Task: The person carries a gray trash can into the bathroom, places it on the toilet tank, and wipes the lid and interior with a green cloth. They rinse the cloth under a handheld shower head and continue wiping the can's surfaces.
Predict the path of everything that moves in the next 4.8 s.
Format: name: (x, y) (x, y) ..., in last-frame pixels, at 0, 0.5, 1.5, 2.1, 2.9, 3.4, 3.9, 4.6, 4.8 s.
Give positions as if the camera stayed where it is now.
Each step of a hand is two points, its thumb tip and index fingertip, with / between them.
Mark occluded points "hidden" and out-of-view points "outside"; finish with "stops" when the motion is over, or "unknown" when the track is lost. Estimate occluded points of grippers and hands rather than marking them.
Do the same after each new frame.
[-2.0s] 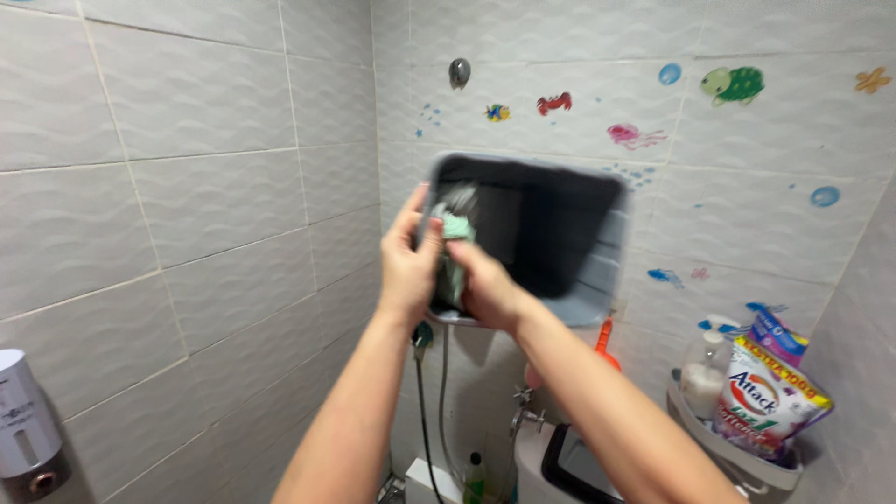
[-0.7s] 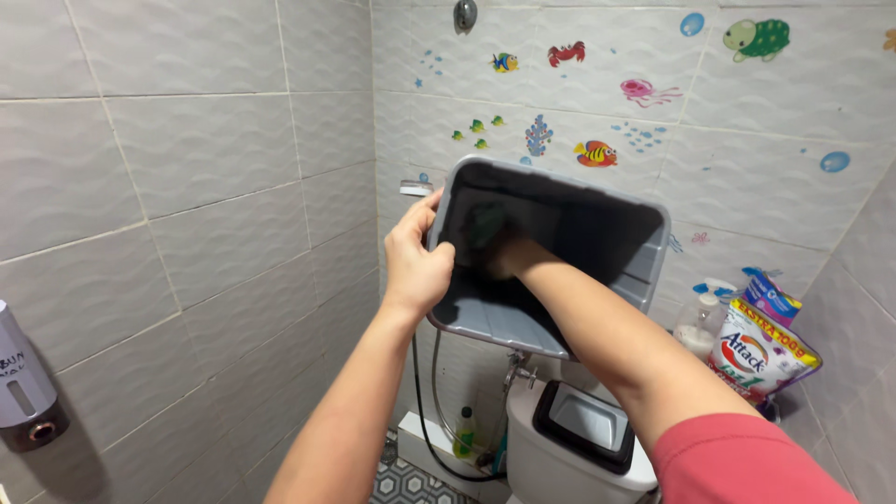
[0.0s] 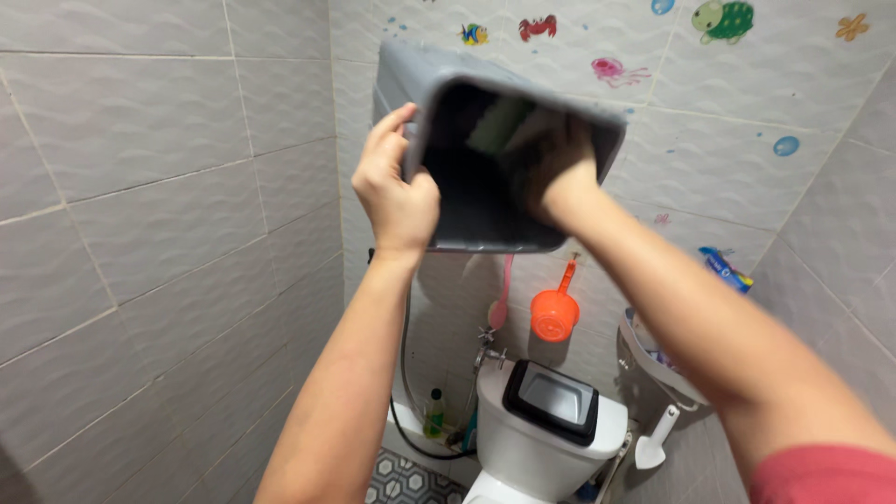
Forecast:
gray plastic trash can: (490, 151) (471, 115) (519, 236) (461, 231) (375, 201) (397, 180) (403, 234) (395, 272) (411, 300)
green and gray cloth: (507, 129) (478, 190) hidden (433, 153) (419, 241) (389, 136) (361, 193) (371, 178) (337, 213)
left hand: (407, 168)/(413, 154) (421, 187)/(434, 177) (432, 225)/(419, 241) (384, 192)/(380, 181) (374, 180)/(378, 187) (388, 203)/(390, 193) (360, 236)/(366, 242) (371, 262)/(364, 276) (372, 270)/(363, 285)
right hand: (532, 177)/(533, 153) (441, 230)/(425, 199) (408, 165)/(383, 164) (426, 182)/(438, 112) (398, 286)/(399, 250) (408, 187)/(386, 157) (400, 219)/(395, 185) (370, 228)/(348, 185) (355, 223)/(326, 185)

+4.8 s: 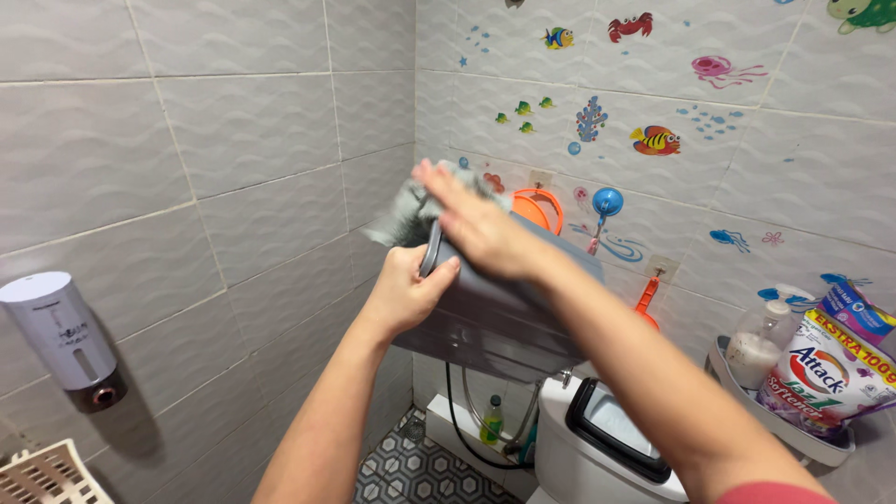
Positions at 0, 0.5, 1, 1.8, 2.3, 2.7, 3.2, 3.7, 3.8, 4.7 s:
gray plastic trash can: (490, 297) (506, 320) (409, 233) (451, 265) (431, 232) (411, 207) (455, 253) (404, 270) (395, 268) (388, 251)
green and gray cloth: (427, 207) (468, 185) (416, 191) (494, 187) (488, 126) (416, 221) (423, 202) (387, 230) (414, 218) (477, 209)
left hand: (455, 265)/(444, 278) (418, 292)/(424, 288) (435, 241)/(394, 234) (452, 320)/(407, 311) (450, 329)/(422, 332) (337, 193)/(341, 186) (392, 242)/(391, 217) (424, 299)/(423, 263) (432, 304)/(432, 266) (323, 238)/(345, 232)
right hand: (444, 217)/(419, 179) (463, 138)/(472, 194) (425, 192)/(405, 158) (490, 187)/(476, 190) (479, 155)/(464, 122) (409, 277)/(404, 243) (374, 253)/(359, 210) (402, 208)/(385, 177) (407, 224)/(385, 179) (433, 206)/(454, 154)

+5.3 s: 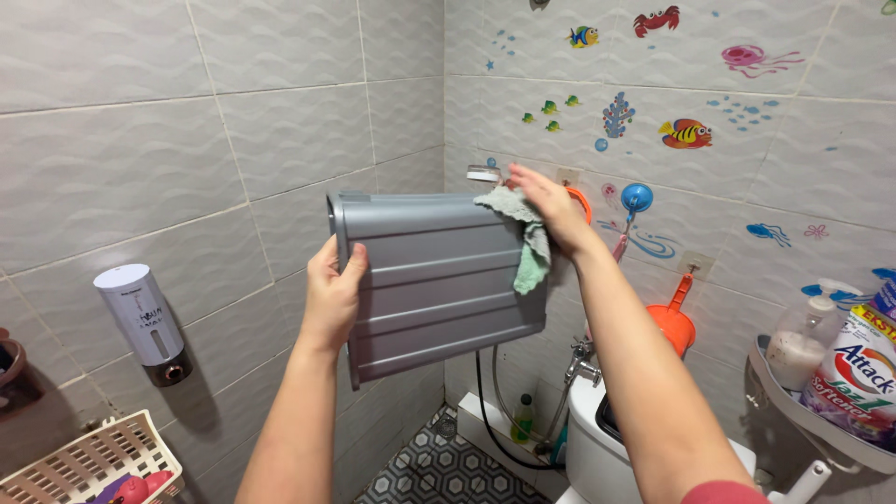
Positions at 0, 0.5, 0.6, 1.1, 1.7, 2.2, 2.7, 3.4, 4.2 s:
gray plastic trash can: (437, 283) (408, 260) (412, 260) (405, 283) (411, 273) (449, 252) (475, 247) (465, 263) (449, 245)
green and gray cloth: (524, 235) (523, 236) (532, 232) (450, 226) (461, 218) (464, 279) (470, 257) (492, 224) (532, 228)
left hand: (364, 245)/(373, 233) (292, 259)/(309, 243) (292, 258)/(309, 244) (295, 298)/(323, 297) (289, 276)/(315, 276) (338, 230)/(354, 250) (378, 212)/(388, 226) (418, 222)/(406, 251) (408, 230)/(351, 188)
right hand: (517, 186)/(508, 174) (520, 210)/(502, 222) (512, 204)/(505, 216) (437, 221)/(446, 173) (450, 215)/(455, 182) (431, 287)/(421, 254) (442, 277)/(433, 230) (478, 197)/(486, 215) (514, 226)/(527, 224)

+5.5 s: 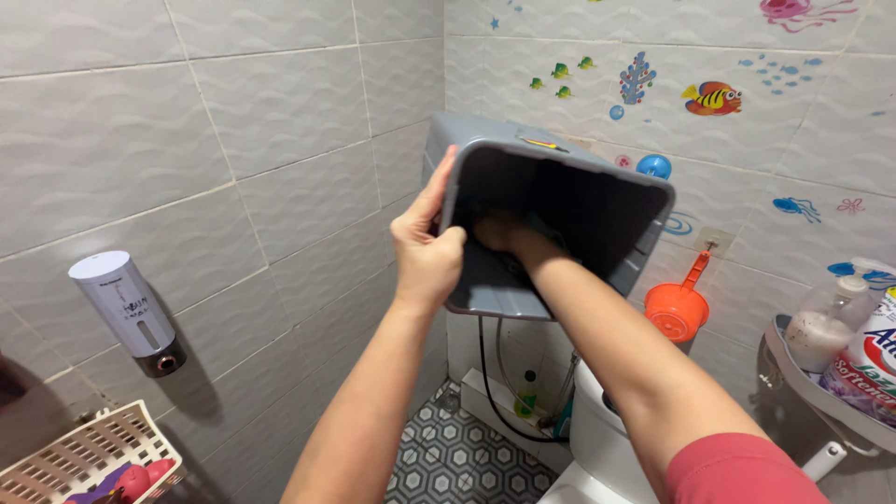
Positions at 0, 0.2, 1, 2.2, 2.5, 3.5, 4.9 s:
gray plastic trash can: (549, 217) (525, 228) (467, 246) (478, 268) (524, 276) (503, 275) (491, 241)
green and gray cloth: (529, 241) (512, 295) (580, 174) (428, 316) hidden hidden (481, 282)
left hand: (453, 233)/(454, 150) (430, 232)/(420, 162) (390, 251)/(381, 197) (394, 278)/(391, 213) (442, 270)/(453, 204) (405, 282)/(411, 207) (425, 242)/(422, 180)
right hand: (463, 225)/(454, 216) (435, 259)/(432, 276) (634, 96)/(581, 90) (425, 297)/(425, 313) (466, 217)/(442, 214) (400, 255)/(401, 225) (443, 309)/(433, 313)

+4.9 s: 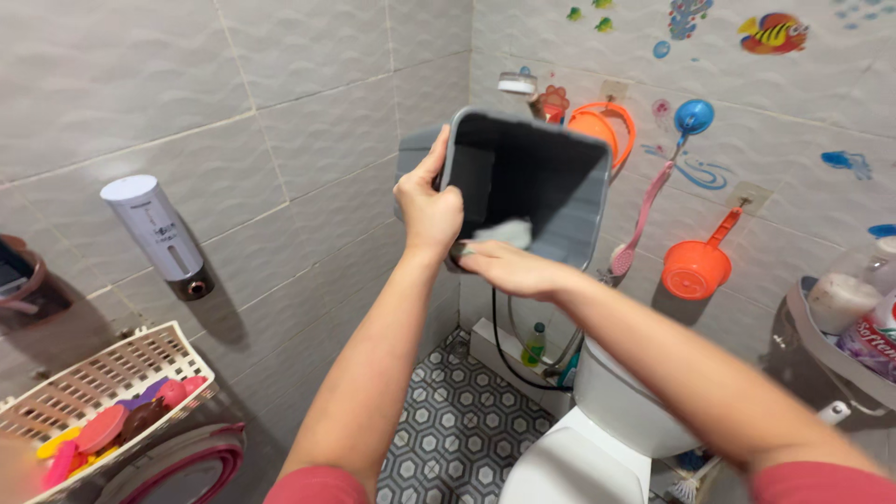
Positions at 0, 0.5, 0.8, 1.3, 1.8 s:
gray plastic trash can: (515, 193) (585, 229) (574, 238) (510, 198) (513, 200)
green and gray cloth: (501, 235) (522, 223) (497, 231) (444, 247) (453, 251)
left hand: (449, 191)/(449, 126) (488, 222)/(492, 149) (483, 238)/(495, 161) (421, 195)/(413, 126) (436, 194)/(430, 130)
right hand: (461, 259)/(451, 264) (498, 190)/(498, 190) (460, 172)/(440, 175) (451, 259)/(453, 254) (452, 254)/(446, 263)

